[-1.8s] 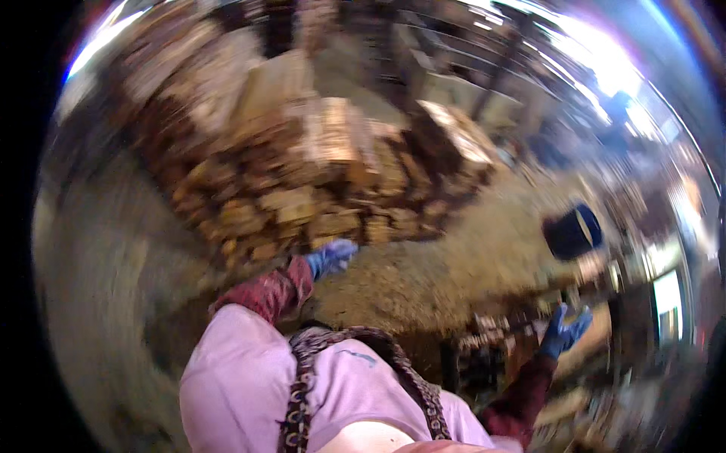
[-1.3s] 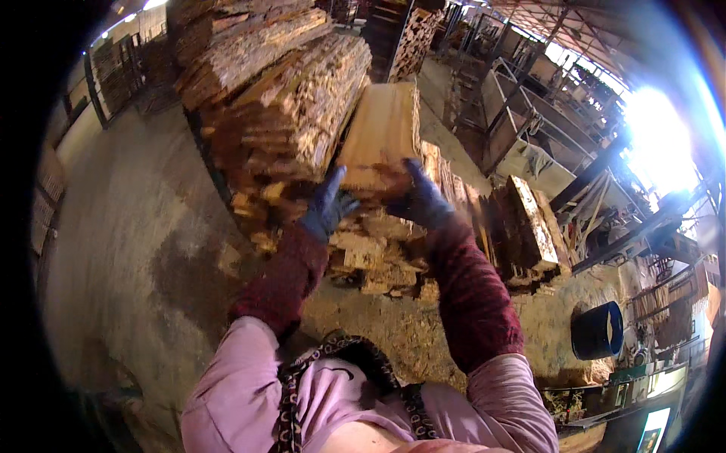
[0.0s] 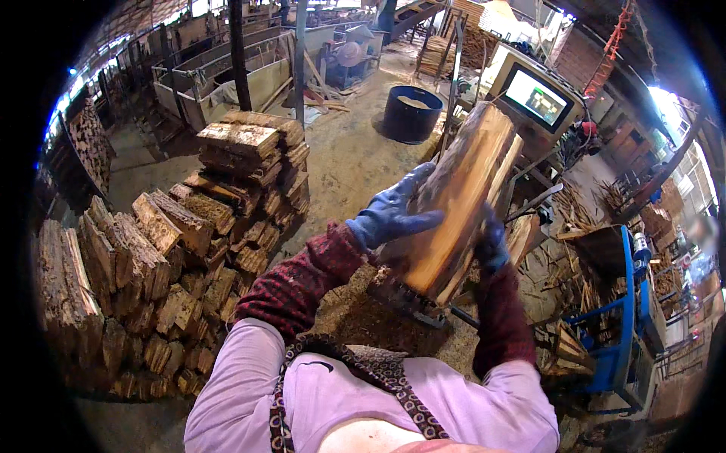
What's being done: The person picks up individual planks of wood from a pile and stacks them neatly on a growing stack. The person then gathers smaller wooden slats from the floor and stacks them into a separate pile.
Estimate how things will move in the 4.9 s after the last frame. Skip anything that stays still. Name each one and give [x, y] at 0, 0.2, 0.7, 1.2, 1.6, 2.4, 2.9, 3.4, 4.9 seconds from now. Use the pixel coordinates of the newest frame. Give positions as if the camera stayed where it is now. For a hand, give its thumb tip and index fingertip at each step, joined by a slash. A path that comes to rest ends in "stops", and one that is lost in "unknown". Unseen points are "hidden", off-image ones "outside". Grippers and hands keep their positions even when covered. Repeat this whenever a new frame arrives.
broad tan wood slab: [457, 202] [474, 185] [458, 165] [458, 165] [458, 165] [458, 165] [458, 165] [458, 165] [476, 167]
dark bark slab with a knot: hidden hidden [101, 238] [92, 250] [121, 245] [361, 257] [456, 256] [557, 251] [341, 226]
left hand: [436, 220]/[427, 167] [363, 254]/[360, 230] [164, 282]/[150, 280] [125, 289]/[112, 280] [139, 274]/[126, 254] [330, 221]/[349, 217] [416, 278]/[426, 221] [419, 315]/[501, 260] [311, 309]/[312, 280]
right hand: [487, 204]/[476, 198] [486, 173]/[490, 177] [212, 227]/[206, 193] [136, 257]/[120, 248] [150, 236]/[153, 241] [387, 289]/[379, 274] [454, 308]/[452, 284] [533, 323]/[543, 306] [473, 168]/[487, 164]

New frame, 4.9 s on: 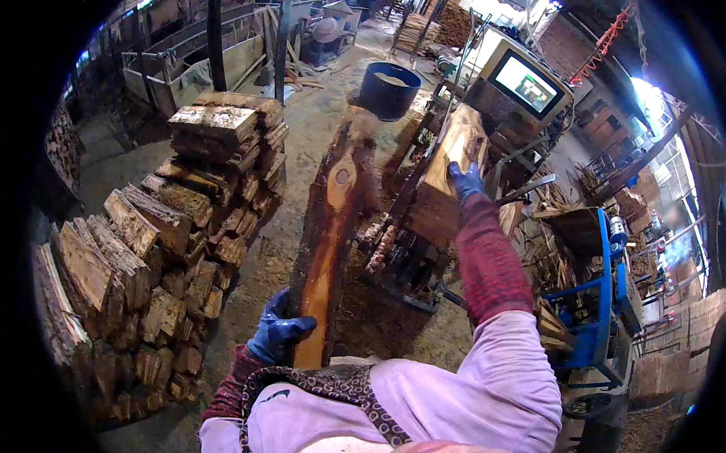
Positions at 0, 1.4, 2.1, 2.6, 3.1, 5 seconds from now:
broad tan wood slab: [454, 156] [441, 164] stops
dark bark slab with a knot: [332, 232] [511, 274] hidden hidden hidden [499, 211]
golden flat plank: hidden hidden [69, 307] [64, 286] [47, 286] [404, 196]
narrow dark bark slab: hidden hidden [62, 303] [62, 303] [54, 294] [344, 201]
left hand: [309, 321]/[303, 289] [337, 330]/[333, 317] [245, 362]/[235, 351] [130, 350]/[119, 342] [93, 309]/[72, 297] [332, 246]/[332, 221]
right hand: [452, 158]/[465, 153] [494, 289]/[489, 285] [255, 311]/[246, 298] [101, 274]/[105, 264] [97, 305]/[83, 300] [380, 285]/[381, 272]

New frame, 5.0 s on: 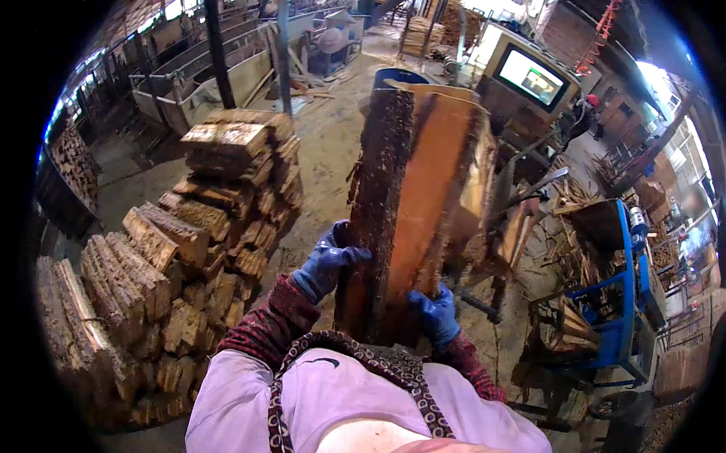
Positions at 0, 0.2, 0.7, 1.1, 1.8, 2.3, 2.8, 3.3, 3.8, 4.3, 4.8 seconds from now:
golden flat plank: [431, 204] [494, 197] [472, 150] [480, 129] [457, 175] stops
narrow dark bark slab: [372, 210] [374, 207] [388, 169] [502, 297] hidden hidden hidden hidden hidden hidden hidden
reddish bark slab with pale tip: hidden hidden hidden hidden hidden [107, 300] [107, 300] [84, 291] [86, 262] [119, 288] [141, 245]
left hand: [360, 255]/[360, 229] [374, 252]/[373, 231] [384, 223]/[385, 202] [457, 211]/[482, 177] [424, 230]/[429, 207] [331, 332]/[337, 308] [259, 431]/[265, 432] [125, 328]/[107, 318] [102, 274]/[89, 279] [135, 312]/[132, 309] [165, 275]/[146, 254]
right hand: [409, 293]/[410, 279] [508, 235]/[504, 227] [464, 187]/[477, 166] [453, 337]/[455, 330] unknown

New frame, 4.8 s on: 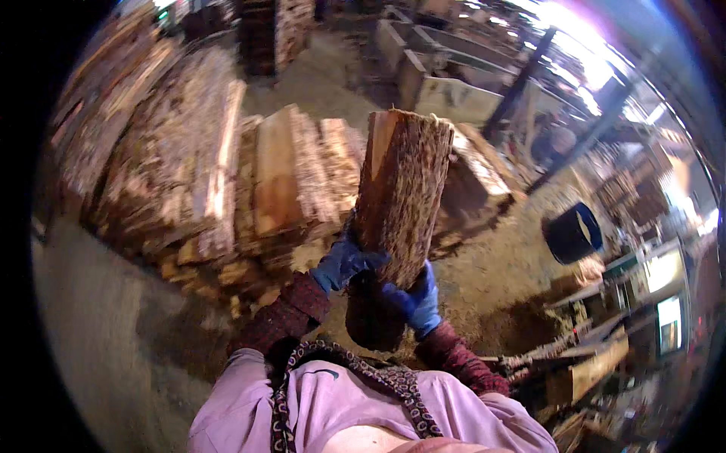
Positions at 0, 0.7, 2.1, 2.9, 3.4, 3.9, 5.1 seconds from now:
reddish bark slab with pale tip: [397, 215] [656, 409] [574, 408] [600, 409] [572, 380] [578, 367] [379, 420]
pale rough wood slab: hidden hidden [593, 422] [619, 419] [612, 390] [604, 363] [604, 363]
wide pale plank with bark edges: [280, 170] [280, 170] [280, 170] [280, 170] [280, 170] [280, 170] [472, 373]
left hand: [384, 258]/[369, 209] [622, 421]/[651, 375] [572, 412]/[564, 398] [582, 424]/[590, 383] [552, 364]/[552, 358] [541, 361]/[547, 344] [353, 404]/[369, 385]
right hand: [387, 287]/[413, 258] [612, 436]/[618, 411] [585, 422]/[585, 417] [572, 430]/[587, 428] [625, 393]/[625, 385] [605, 358]/[604, 338] [454, 403]/[448, 398]

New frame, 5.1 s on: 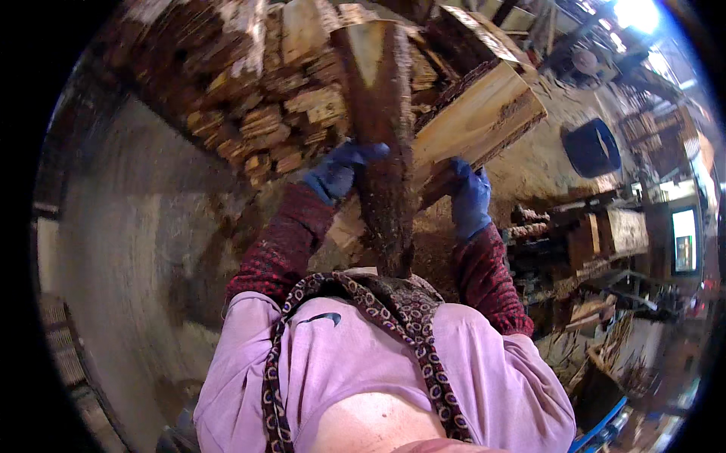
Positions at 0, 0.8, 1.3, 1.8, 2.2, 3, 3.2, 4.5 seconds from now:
reddish bark slab with pale tip: [380, 142] [150, 358] hidden hidden hidden hidden hidden hidden
pale rough wood slab: [624, 232] [624, 232] [624, 232] [624, 232] [637, 238] [651, 230] [651, 230] hidden
wide pale plank with bark edges: [474, 125] [363, 153] [358, 152] [520, 206] [552, 180] [557, 253] [561, 281] [611, 231]
left hand: [358, 150]/[376, 140] [129, 385]/[128, 383] [262, 208]/[260, 193] [449, 228]/[452, 221] [502, 223]/[502, 216] [556, 249]/[557, 243] [562, 277]/[565, 265] [529, 389]/[529, 380]
right hand: [460, 162]/[454, 160] [370, 162]/[370, 162] [369, 153]/[365, 153] [579, 257]/[595, 265] [611, 250]/[626, 262] [541, 281]/[537, 279] [540, 300]/[544, 299] outside

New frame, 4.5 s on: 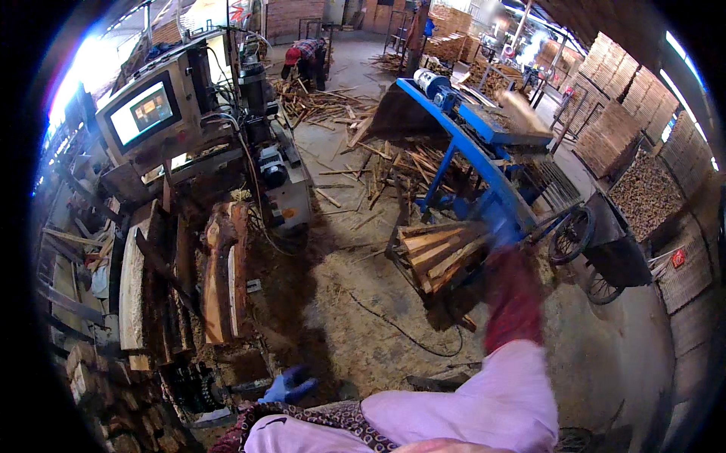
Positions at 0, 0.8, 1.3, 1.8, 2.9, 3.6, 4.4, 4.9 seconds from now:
thin pale wood slat: [522, 113] hidden hidden hidden hidden hidden [470, 444] [470, 444]
smooth light plank: hidden hidden hidden hidden hidden [96, 354] [108, 369] [108, 369]
left hand: [313, 385]/[308, 372] outside outside unknown
right hand: [489, 217]/[489, 218] [252, 418]/[254, 414] outside unknown

